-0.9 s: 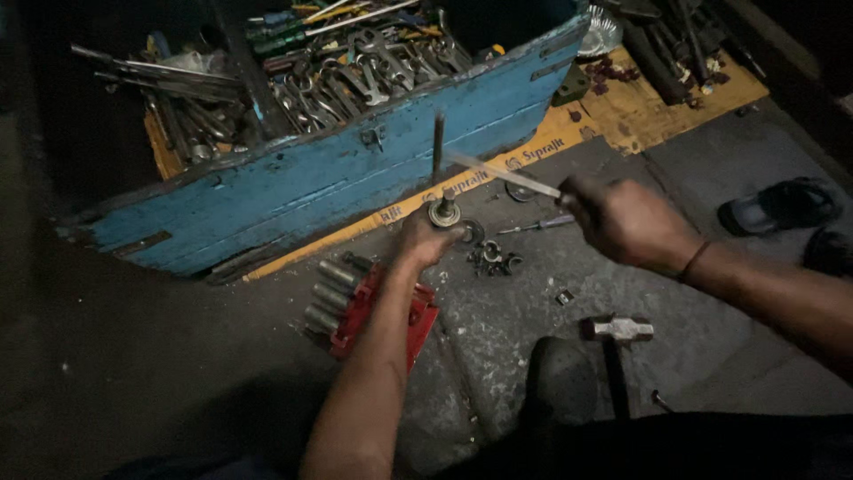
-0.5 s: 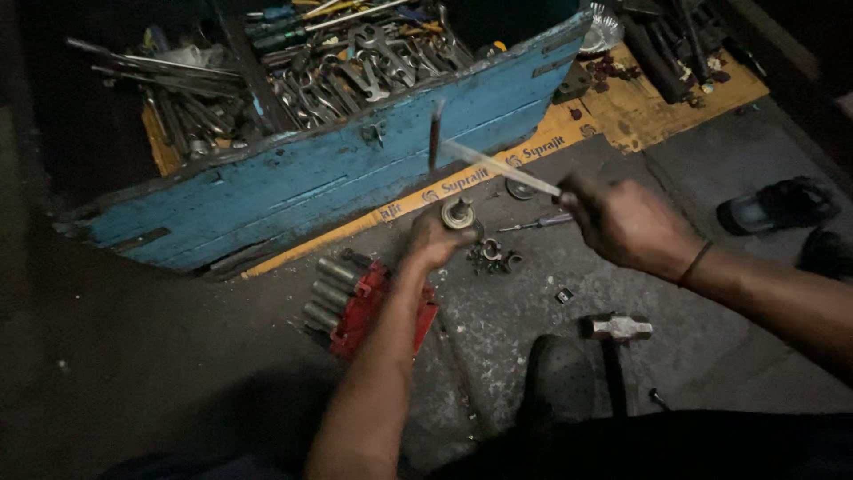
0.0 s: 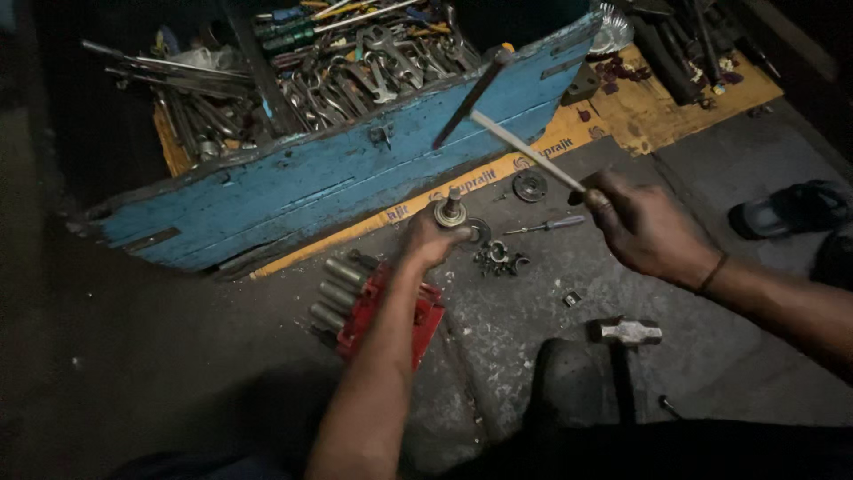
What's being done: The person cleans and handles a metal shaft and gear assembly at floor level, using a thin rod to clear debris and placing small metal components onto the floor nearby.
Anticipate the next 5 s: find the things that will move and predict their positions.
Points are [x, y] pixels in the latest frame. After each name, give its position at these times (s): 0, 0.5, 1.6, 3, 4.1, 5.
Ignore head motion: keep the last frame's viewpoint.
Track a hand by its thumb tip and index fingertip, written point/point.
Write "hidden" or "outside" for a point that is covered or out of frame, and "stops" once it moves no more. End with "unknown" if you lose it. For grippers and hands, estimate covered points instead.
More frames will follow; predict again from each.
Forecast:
metal T-handle socket wrench: [520, 145] [522, 148] [506, 154] [512, 185] [509, 157] [511, 153]
right hand: [586, 206]/[580, 206] [586, 199]/[576, 203] [580, 207]/[574, 210] [579, 217]/[571, 217] [580, 213]/[576, 215] [576, 211]/[569, 221]

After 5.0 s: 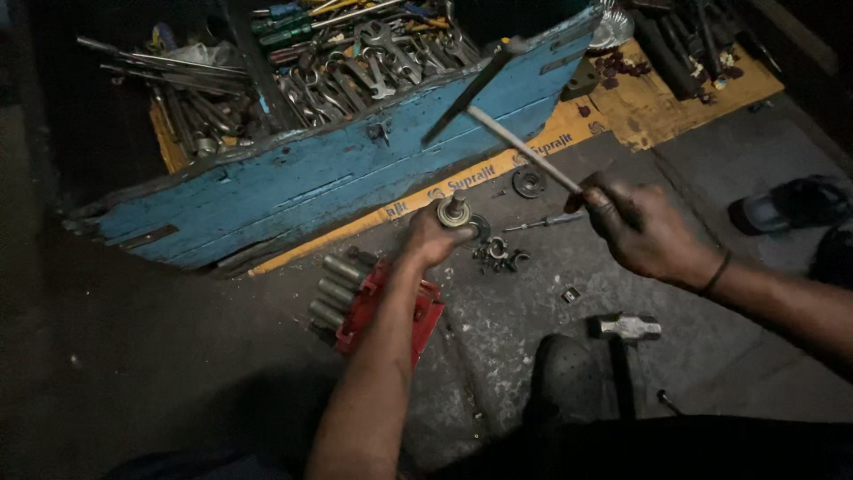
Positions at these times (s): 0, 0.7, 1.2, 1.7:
metal T-handle socket wrench: [517, 144] [503, 175] [520, 138] [525, 156]

